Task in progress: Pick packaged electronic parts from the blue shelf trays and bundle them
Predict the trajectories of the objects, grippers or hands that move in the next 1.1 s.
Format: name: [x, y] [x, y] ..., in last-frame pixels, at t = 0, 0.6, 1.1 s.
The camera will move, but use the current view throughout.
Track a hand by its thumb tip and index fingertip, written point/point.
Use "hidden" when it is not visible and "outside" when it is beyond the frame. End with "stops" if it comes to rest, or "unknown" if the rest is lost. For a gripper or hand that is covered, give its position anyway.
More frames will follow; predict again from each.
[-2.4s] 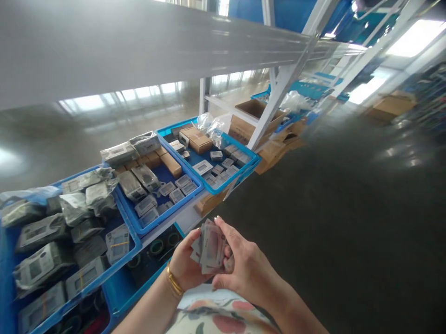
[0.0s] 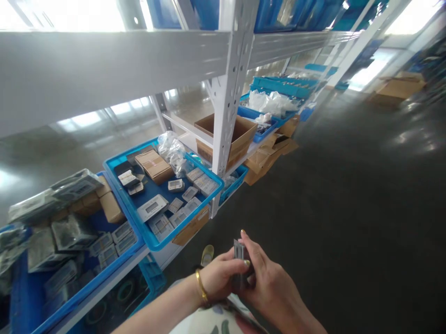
stack of flat grey packaged parts: [240, 257] [245, 247] [237, 253]
left hand: [244, 263]/[250, 253] [254, 265]/[250, 253] [224, 236]/[226, 221]
right hand: [242, 278]/[242, 232] [244, 266]/[245, 231] [242, 249]/[242, 252]

